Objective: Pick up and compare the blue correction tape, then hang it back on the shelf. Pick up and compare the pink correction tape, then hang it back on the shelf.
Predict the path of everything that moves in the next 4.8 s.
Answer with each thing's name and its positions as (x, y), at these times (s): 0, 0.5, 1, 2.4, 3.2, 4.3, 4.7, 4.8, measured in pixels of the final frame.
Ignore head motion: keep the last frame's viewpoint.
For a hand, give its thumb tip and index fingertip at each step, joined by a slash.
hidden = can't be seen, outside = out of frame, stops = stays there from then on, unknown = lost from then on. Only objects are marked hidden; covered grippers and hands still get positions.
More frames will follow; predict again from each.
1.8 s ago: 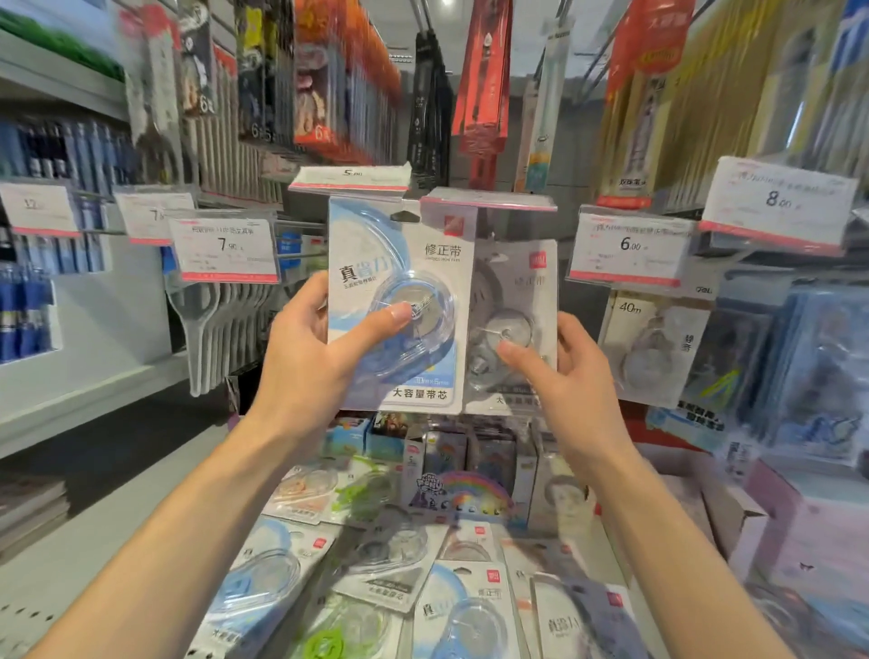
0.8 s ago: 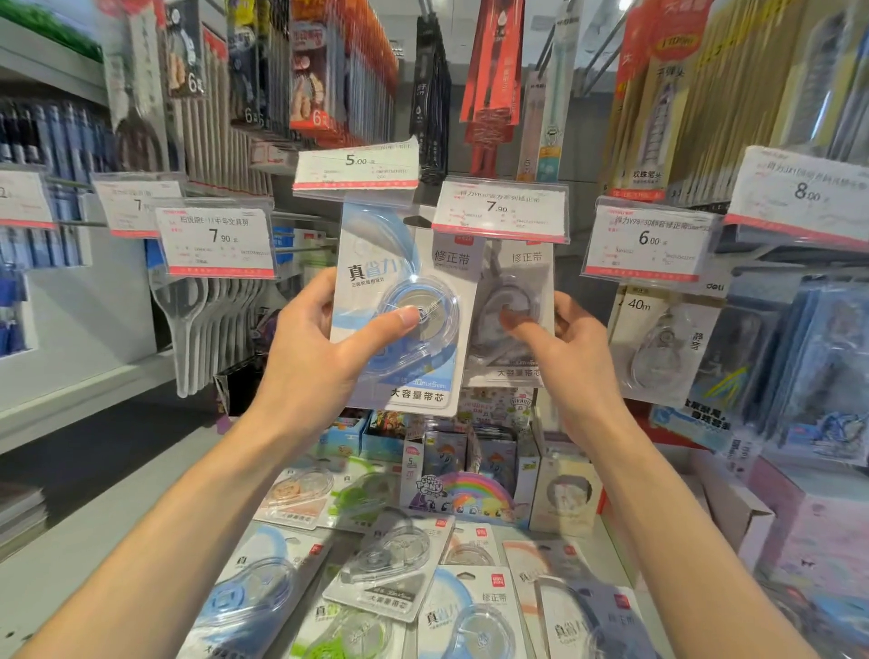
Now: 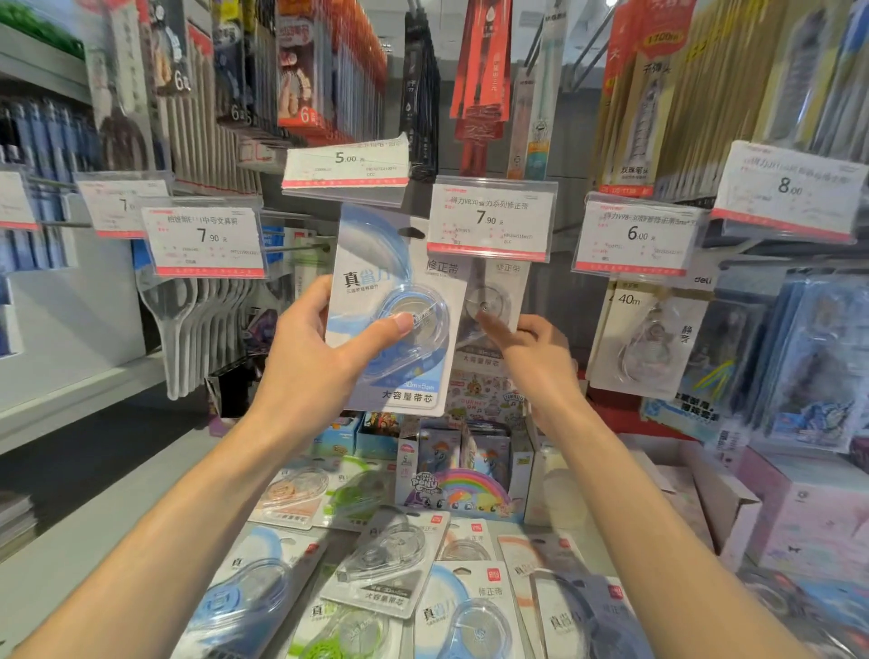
blue correction tape pack: (396, 311) (449, 345) (514, 361) (477, 308) (482, 302) stops
gray correction tape pack: (489, 306) (476, 301) (459, 295) hidden hidden hidden hidden hidden
pink correction tape pack: (292, 493) (292, 493) (292, 493) (292, 493) (292, 493) (285, 481) (291, 471) (293, 477)
left hand: (406, 317)/(383, 282) (455, 343)/(436, 319) (434, 272)/(438, 263) (446, 239)/(449, 260) (324, 385)/(331, 380) (292, 474)/(285, 455) (283, 477)/(291, 445) (282, 483)/(288, 451)
right hand: (484, 307)/(502, 320) (507, 346)/(508, 343) (533, 361)/(547, 347) (493, 300)/(510, 311) (511, 440)/(506, 440) (365, 487)/(357, 487) (292, 452)/(304, 454) (292, 466)/(302, 456)

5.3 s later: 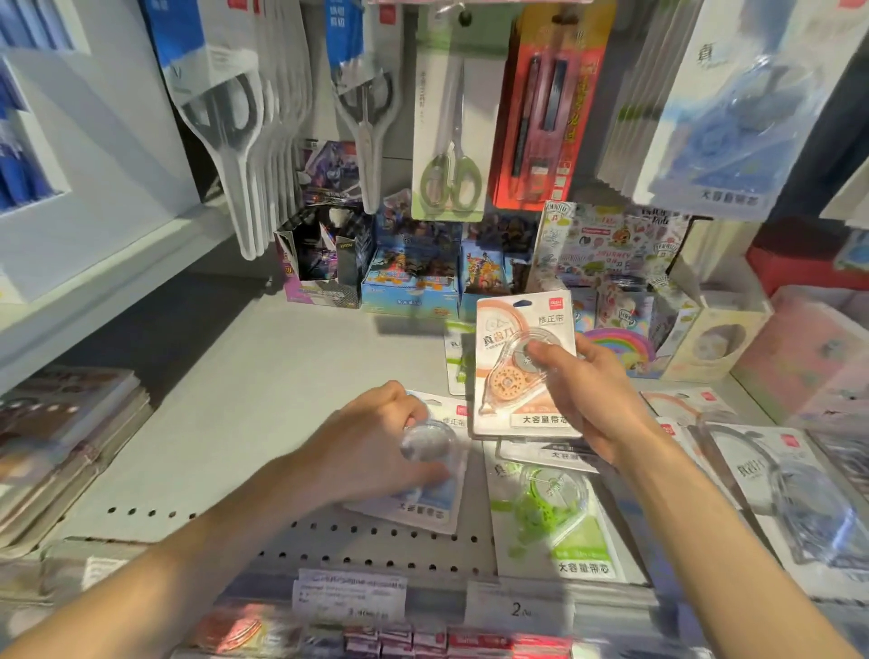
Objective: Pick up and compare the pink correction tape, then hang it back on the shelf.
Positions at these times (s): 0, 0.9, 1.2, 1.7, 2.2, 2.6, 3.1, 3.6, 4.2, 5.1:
pink correction tape pack: (525, 364) (553, 341) (672, 325) outside outside outside (775, 102) hidden hidden hidden
blue correction tape pack: (418, 459) (479, 339) (568, 321) (713, 186) (827, 48) (800, 61) (745, 84) (751, 144) (793, 149) (690, 125)
left hand: (449, 482)/(421, 432) (497, 333)/(461, 270) (597, 319)/(535, 275) (773, 193)/(733, 127) outside outside (839, 80)/outside (810, 134)/(776, 71) outside outside
right hand: (529, 344)/(528, 335) (519, 331)/(513, 302) (621, 322)/(610, 277) outside outside outside (775, 92)/(747, 122) (853, 150)/(829, 136) outside (768, 95)/(747, 121)

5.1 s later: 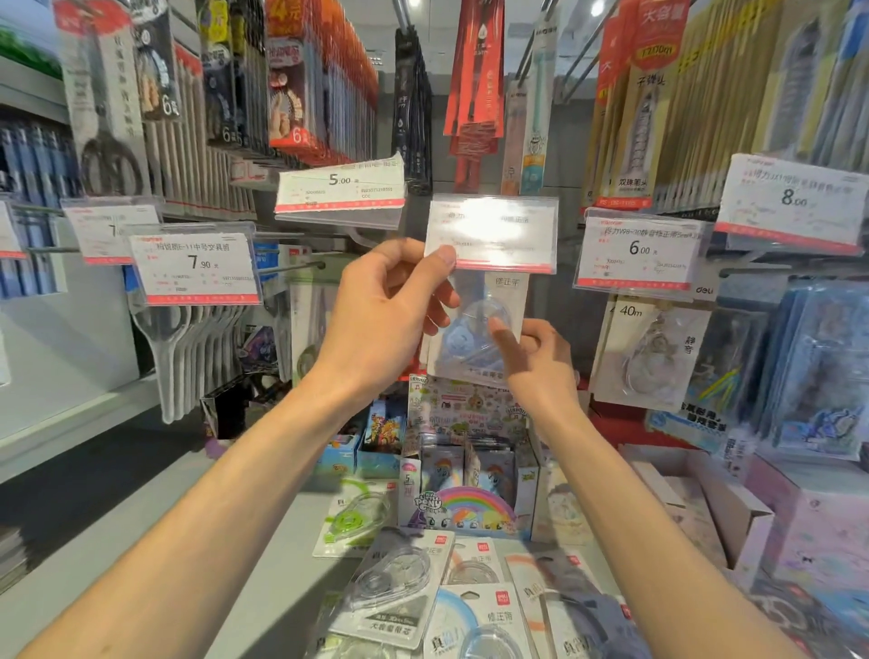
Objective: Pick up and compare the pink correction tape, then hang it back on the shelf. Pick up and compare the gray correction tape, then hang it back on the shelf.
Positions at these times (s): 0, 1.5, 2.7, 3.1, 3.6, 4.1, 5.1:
blue correction tape pack: (479, 326) (491, 294) (491, 294) (491, 294) (491, 294) (491, 294) hidden
gray correction tape pack: (392, 583) (389, 551) (516, 529) (479, 508) (482, 417) (537, 396) (501, 322)
blue correction tape pack: (478, 630) (478, 630) (469, 642) (410, 527) (410, 418) (407, 347) (400, 329)
left hand: (442, 250)/(448, 271) (403, 564)/(389, 534) (434, 540)/(430, 549) (388, 454)/(391, 458) (418, 403)/(429, 401) (367, 331)/(381, 324) (358, 312)/(373, 298)
right hand: (494, 315)/(510, 325) (435, 537)/(441, 560) (519, 504)/(518, 497) (493, 486)/(493, 467) (500, 410)/(501, 386) (556, 385)/(559, 370) (496, 300)/(514, 299)

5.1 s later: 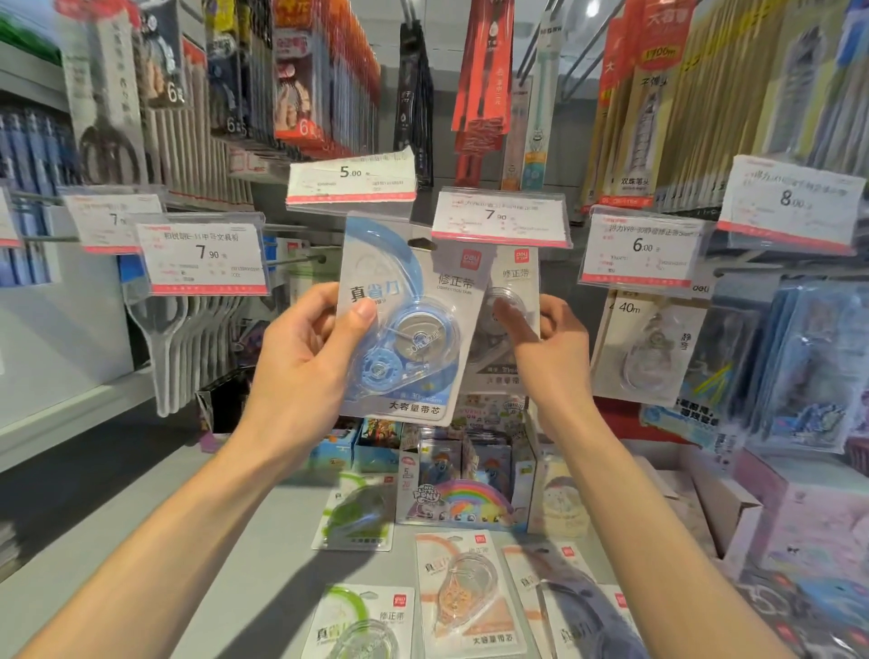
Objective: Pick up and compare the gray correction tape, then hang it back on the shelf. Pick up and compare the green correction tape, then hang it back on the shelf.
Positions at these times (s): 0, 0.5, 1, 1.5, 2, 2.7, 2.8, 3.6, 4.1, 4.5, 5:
blue correction tape pack: (411, 322) (424, 341) (492, 341) (505, 319) (491, 316) (487, 302) stops
green correction tape pack: (354, 511) (354, 511) (354, 511) (354, 511) (354, 511) (354, 511) (354, 511) (354, 507) (360, 512) (418, 528) (462, 551)
green correction tape pack: (360, 629) (360, 629) (360, 629) (360, 629) (360, 629) (360, 629) (360, 629) (360, 629) (360, 629) (360, 629) outside
left hand: (367, 305)/(383, 291) (383, 319)/(397, 318) (429, 299)/(433, 282) (444, 206)/(460, 233) (447, 238)/(454, 253) (404, 303)/(411, 302) (387, 342)/(392, 339) (378, 511)/(344, 516) (378, 533)/(362, 481) (389, 610)/(374, 536) outside/(349, 631)
right hand: (499, 296)/(516, 295) (525, 332)/(537, 328) (501, 361)/(511, 342) (515, 327)/(531, 307) (495, 307)/(513, 311) (514, 374)/(521, 370) (517, 401)/(522, 395) (449, 524)/(442, 524) (398, 501)/(392, 511) (432, 515)/(432, 505) (476, 526)/(474, 516)

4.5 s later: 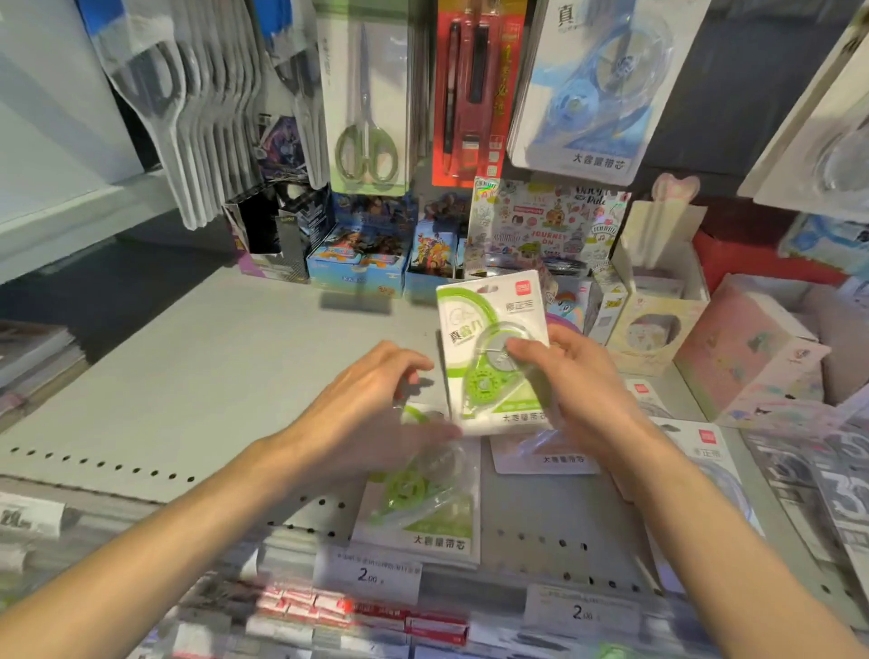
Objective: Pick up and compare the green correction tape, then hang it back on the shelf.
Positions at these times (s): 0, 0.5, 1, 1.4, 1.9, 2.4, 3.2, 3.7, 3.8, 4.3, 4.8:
green correction tape pack: (496, 353) (547, 380) (578, 331) (729, 234) (806, 142) outside (700, 9) hidden hidden hidden hidden
green correction tape pack: (421, 486) (419, 474) (512, 343) (619, 240) (614, 12) outside outside (671, 60) (687, 95) (728, 16) (689, 30)
left hand: (468, 430)/(441, 360) (452, 476)/(420, 443) (528, 363)/(493, 282) (578, 246)/(536, 213) (563, 82)/(500, 36) outside (550, 11)/outside (616, 65)/(573, 31) outside outside outside
right hand: (505, 343)/(504, 333) (556, 357)/(552, 346) (524, 327)/(529, 295) (617, 258)/(628, 205) (732, 185)/(758, 135) (712, 33)/outside (648, 63)/(633, 112) (662, 138)/(661, 125) (697, 140)/(695, 130) (742, 68)/(746, 54) (732, 35)/(760, 33)

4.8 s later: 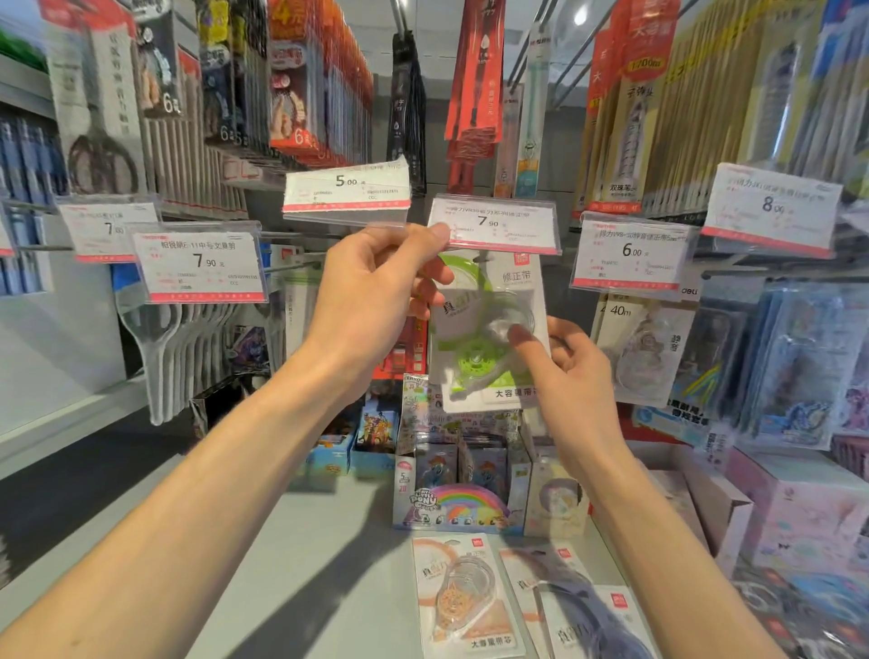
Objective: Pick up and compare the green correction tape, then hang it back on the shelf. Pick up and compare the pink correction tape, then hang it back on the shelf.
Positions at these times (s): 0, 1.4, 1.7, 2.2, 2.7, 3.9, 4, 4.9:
pink correction tape pack: (466, 595) (471, 594) (457, 579) (501, 535) (498, 548) (466, 515) (454, 498) (406, 344)
gray correction tape pack: (593, 625) (593, 625) (593, 625) (593, 625) outside (533, 521) (521, 503) (532, 383)
left hand: (439, 228)/(440, 245) (490, 602)/(449, 545) (472, 592)/(444, 534) (502, 540)/(460, 479) (493, 547)/(471, 514) (483, 515)/(459, 485) (473, 499)/(444, 468) (394, 330)/(362, 300)
right hand: (517, 323)/(532, 321) (530, 551)/(523, 555) (517, 552)/(512, 553) (526, 526)/(524, 508) (597, 591)/(595, 577) (551, 456)/(560, 438) (536, 487)/(534, 463) (530, 392)/(543, 366)

